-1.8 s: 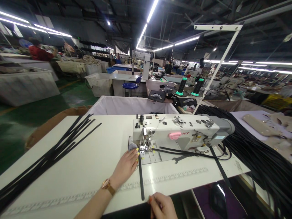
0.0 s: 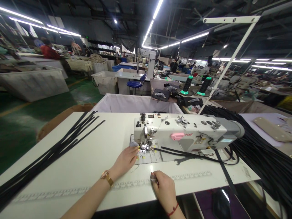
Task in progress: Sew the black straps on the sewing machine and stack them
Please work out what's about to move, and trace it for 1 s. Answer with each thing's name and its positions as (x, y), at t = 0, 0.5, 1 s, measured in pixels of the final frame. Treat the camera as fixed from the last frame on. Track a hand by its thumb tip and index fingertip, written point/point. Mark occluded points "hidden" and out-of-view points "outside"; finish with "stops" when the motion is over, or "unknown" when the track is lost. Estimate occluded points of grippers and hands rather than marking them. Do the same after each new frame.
black strap: (134, 132) (131, 121) hidden
left hand: (136, 154)/(140, 150) (140, 144)/(141, 140) unknown

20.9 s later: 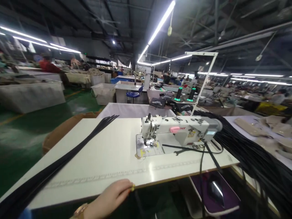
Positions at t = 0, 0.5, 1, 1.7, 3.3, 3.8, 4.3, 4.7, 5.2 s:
black strap: hidden hidden (144, 117) (144, 117) (144, 117) (137, 119) (130, 123) stops
black strap: (202, 179) (152, 156) (150, 156) (150, 158) (151, 157) (149, 155) (147, 142) (145, 140) (151, 152)
thread snips: hidden (152, 153) (152, 150) (152, 150) (152, 151) (156, 161) (147, 161) (142, 146) (143, 143)
left hand: (130, 188)/(135, 188) (140, 152)/(144, 148) (143, 151)/(147, 147) stops
right hand: (145, 217)/outside (150, 154)/(148, 150) (149, 151)/(145, 152) (148, 150)/(147, 147) (149, 150)/(146, 149) (154, 160)/(154, 159) (144, 152)/(143, 153) (142, 140)/(140, 144) (142, 139)/(140, 142)

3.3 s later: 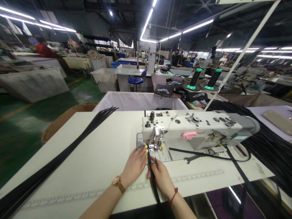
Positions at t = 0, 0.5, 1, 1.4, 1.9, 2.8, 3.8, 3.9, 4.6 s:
black strap: (145, 113) (137, 118) (127, 123) (125, 126) stops
black strap: (153, 181) (152, 174) (148, 160) (144, 155) (153, 179) (153, 179) (153, 179) hidden hidden
thread snips: (156, 163) (161, 177) (149, 183) (142, 156) (144, 150) (145, 152) (144, 156) (143, 158) (118, 204)
short black strap piece: hidden hidden hidden (140, 145) (139, 145) (139, 145) (130, 146) (127, 153) (111, 205)
right hand: (152, 163)/(148, 158) (159, 177)/(158, 173) (145, 169)/(143, 168) (142, 149)/(140, 153) (143, 145)/(140, 148) (144, 145)/(141, 148) (143, 158)/(141, 156) (143, 163)/(142, 156) (115, 213)/(118, 207)

